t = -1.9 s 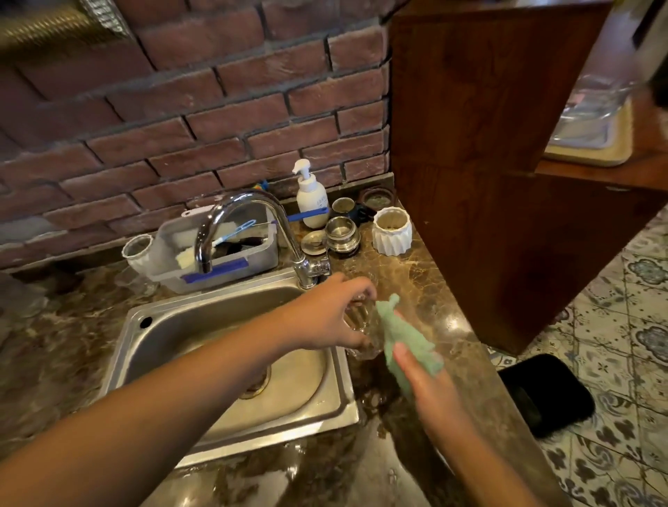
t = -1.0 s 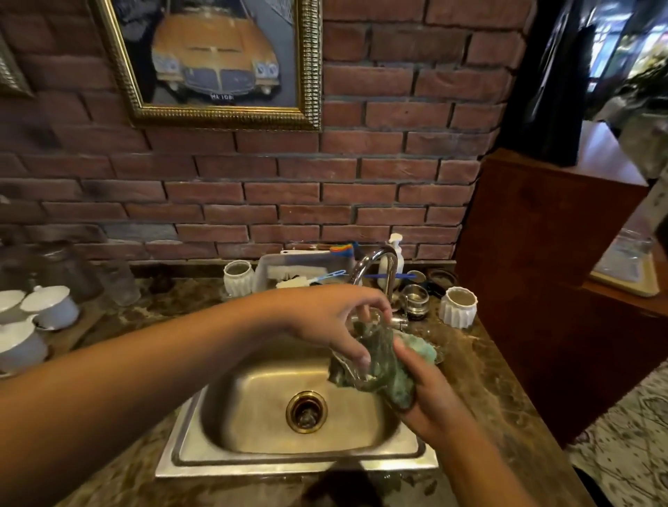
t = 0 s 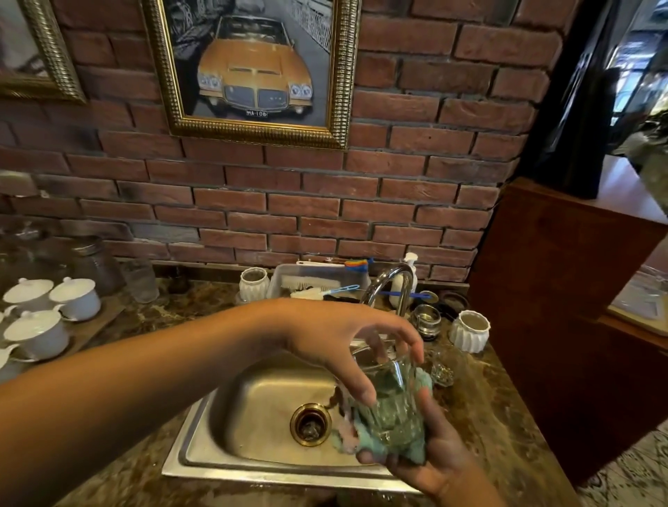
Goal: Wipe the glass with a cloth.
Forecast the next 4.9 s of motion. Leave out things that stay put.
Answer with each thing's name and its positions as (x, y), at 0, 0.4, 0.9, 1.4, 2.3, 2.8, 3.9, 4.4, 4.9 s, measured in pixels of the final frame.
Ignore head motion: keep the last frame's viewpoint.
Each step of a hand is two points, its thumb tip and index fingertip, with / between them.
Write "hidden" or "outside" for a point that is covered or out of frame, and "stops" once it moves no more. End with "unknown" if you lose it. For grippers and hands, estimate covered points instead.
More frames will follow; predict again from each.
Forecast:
clear drinking glass: (388, 397) (380, 347) (380, 359) (388, 340) (389, 376) (388, 336) (397, 308) (350, 353) (322, 375)
green cloth: (388, 426) (423, 364) (418, 360) (426, 354) (390, 406) (413, 343) (427, 336) (415, 342) (351, 355)
left hand: (373, 393)/(418, 356) (399, 331)/(406, 294) (405, 319)/(405, 311) (399, 308)/(412, 291) (401, 315)/(426, 308) (414, 294)/(413, 295) (371, 292)/(383, 300) (322, 328)/(368, 343) (307, 333)/(326, 344)
right hand: (404, 393)/(354, 380) (367, 381)/(392, 320) (366, 385)/(373, 321) (374, 366)/(380, 319) (392, 346)/(360, 320) (352, 361)/(389, 294) (360, 364)/(399, 316) (372, 351)/(395, 314) (335, 383)/(328, 347)

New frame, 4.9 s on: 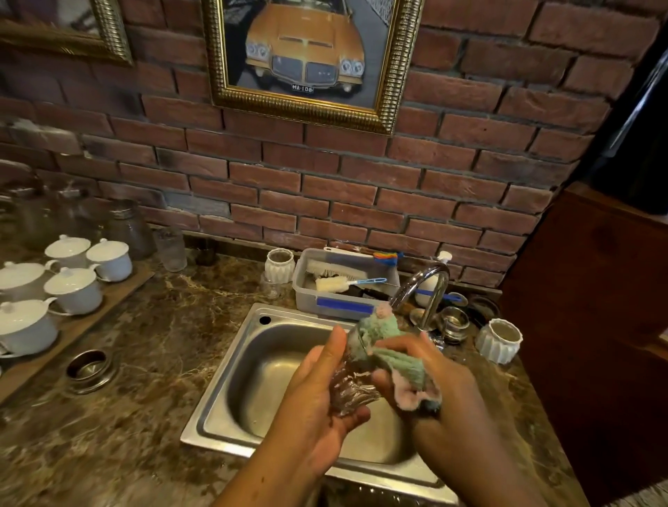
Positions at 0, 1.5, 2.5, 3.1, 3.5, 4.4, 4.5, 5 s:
clear drinking glass: (357, 374) (355, 391) (361, 382) (355, 405) (350, 393) (361, 392) (371, 389) (396, 384)
green cloth: (395, 361) (393, 399) (374, 409) (376, 417) (366, 404) (374, 403) (379, 401) (411, 396)
left hand: (346, 329)/(361, 341) (351, 344)/(363, 354) (337, 336)/(364, 357) (339, 358)/(356, 358) (349, 346)/(363, 365) (358, 345)/(372, 365) (354, 336)/(370, 352) (367, 343)/(388, 353)
right hand: (373, 387)/(372, 349) (360, 381)/(356, 363) (340, 418)/(333, 401) (353, 397)/(339, 366) (343, 451)/(332, 425) (350, 438)/(346, 427) (355, 424)/(351, 411) (380, 388)/(368, 369)

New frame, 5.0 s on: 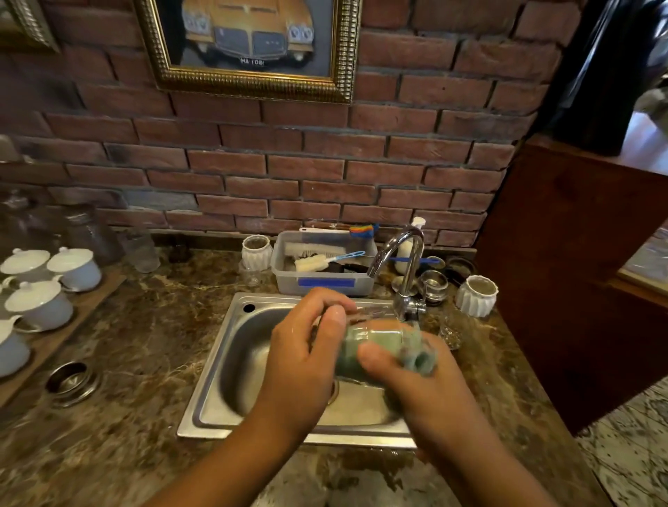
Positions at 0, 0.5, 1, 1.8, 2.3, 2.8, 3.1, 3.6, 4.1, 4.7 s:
clear drinking glass: (372, 343) (351, 337) (342, 420) (258, 401) (147, 456) (93, 453) (92, 451) (142, 455) (217, 461) hidden
green cloth: (386, 351) (377, 356) (375, 391) (311, 387) (226, 444) (176, 452) (183, 454) (231, 446) (440, 420) (505, 377)
left hand: (340, 308)/(361, 315) (329, 292)/(350, 302) (375, 351)/(397, 364) (312, 424)/(287, 356) (183, 492)/(174, 426) (138, 490)/(132, 430) (141, 489)/(131, 429) (212, 431)/(209, 375) (433, 394)/(418, 392) (491, 350)/(484, 341)
right hand: (356, 348)/(344, 333) (334, 361)/(323, 350) (363, 396)/(349, 387) (314, 377)/(299, 371) (215, 444)/(206, 436) (168, 448)/(171, 435) (181, 443)/(180, 441) (226, 435)/(217, 426) (455, 420)/(406, 395) (516, 374)/(491, 364)

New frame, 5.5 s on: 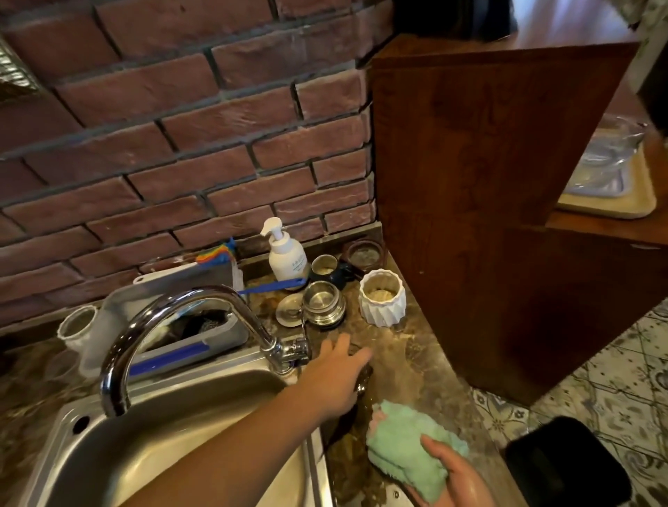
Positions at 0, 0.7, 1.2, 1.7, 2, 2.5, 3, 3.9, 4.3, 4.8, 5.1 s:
clear drinking glass: (360, 371) (310, 400) outside outside outside hidden outside hidden hidden hidden outside
green cloth: (413, 447) (334, 420) outside outside hidden hidden hidden hidden hidden hidden hidden
left hand: (350, 392)/(372, 348) (338, 450)/(337, 378) outside unknown
right hand: (408, 442)/(389, 437) (324, 476)/(336, 363) outside unknown

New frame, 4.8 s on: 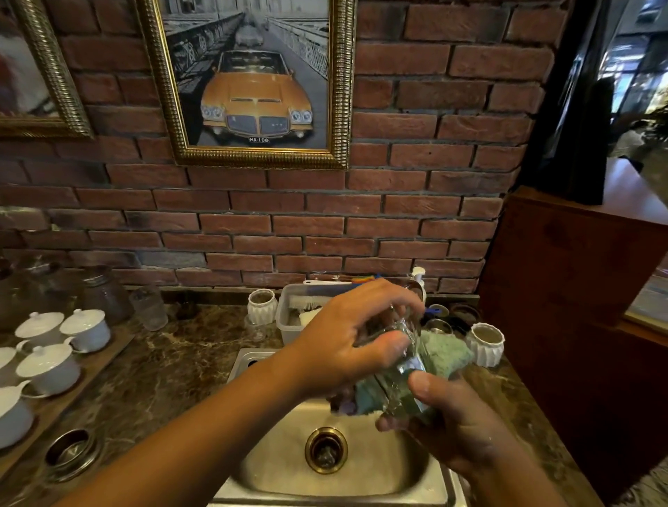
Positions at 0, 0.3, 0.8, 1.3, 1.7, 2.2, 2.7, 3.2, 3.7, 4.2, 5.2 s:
clear drinking glass: (400, 366) (386, 339) (390, 359) (376, 325) (357, 333) (348, 344) (304, 378) (330, 433) (338, 449) (311, 457) (352, 405)
green cloth: (430, 364) (417, 337) (420, 356) (425, 332) (405, 342) (391, 386) (402, 400) (397, 416) (373, 397) (330, 447) (371, 404)
left hand: (404, 330)/(423, 310) (398, 301)/(403, 291) (394, 317)/(410, 302) (393, 323)/(368, 309) (382, 350)/(348, 315) (383, 370)/(335, 315) (337, 409)/(299, 343) (358, 476)/(335, 392) (360, 464)/(344, 424) (324, 435)/(333, 431) (335, 369)/(346, 372)
right hand: (402, 399)/(373, 340) (367, 375)/(386, 301) (411, 393)/(364, 349) (371, 362)/(400, 311) (359, 374)/(378, 317) (379, 354)/(350, 356) (404, 387)/(390, 382) (402, 413)/(389, 414) (369, 382)/(358, 379) (319, 470)/(309, 452) (340, 405)/(334, 384)

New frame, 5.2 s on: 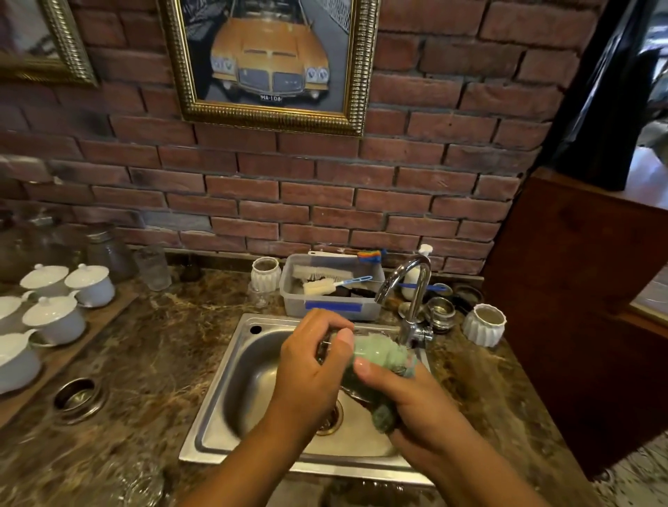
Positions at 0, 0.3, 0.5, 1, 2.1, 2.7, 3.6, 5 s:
clear drinking glass: (360, 368) (351, 375) (357, 366) (371, 364) (374, 371) (381, 357) (382, 384) (377, 382)
green cloth: (380, 368) (355, 385) (366, 378) (376, 379) (394, 379) (397, 371) (407, 385) (398, 382)
left hand: (345, 332)/(355, 336) (346, 337)/(367, 354) (334, 322)/(354, 335) (348, 331)/(370, 337) (355, 333)/(364, 344) (349, 315)/(370, 336) (378, 352)/(384, 349) (360, 349)/(376, 356)
right hand: (349, 367)/(343, 347) (362, 418)/(333, 406) (337, 396)/(325, 369) (353, 404)/(342, 372) (357, 364)/(349, 361) (355, 379)/(345, 358) (392, 355)/(363, 343) (368, 366)/(364, 348)

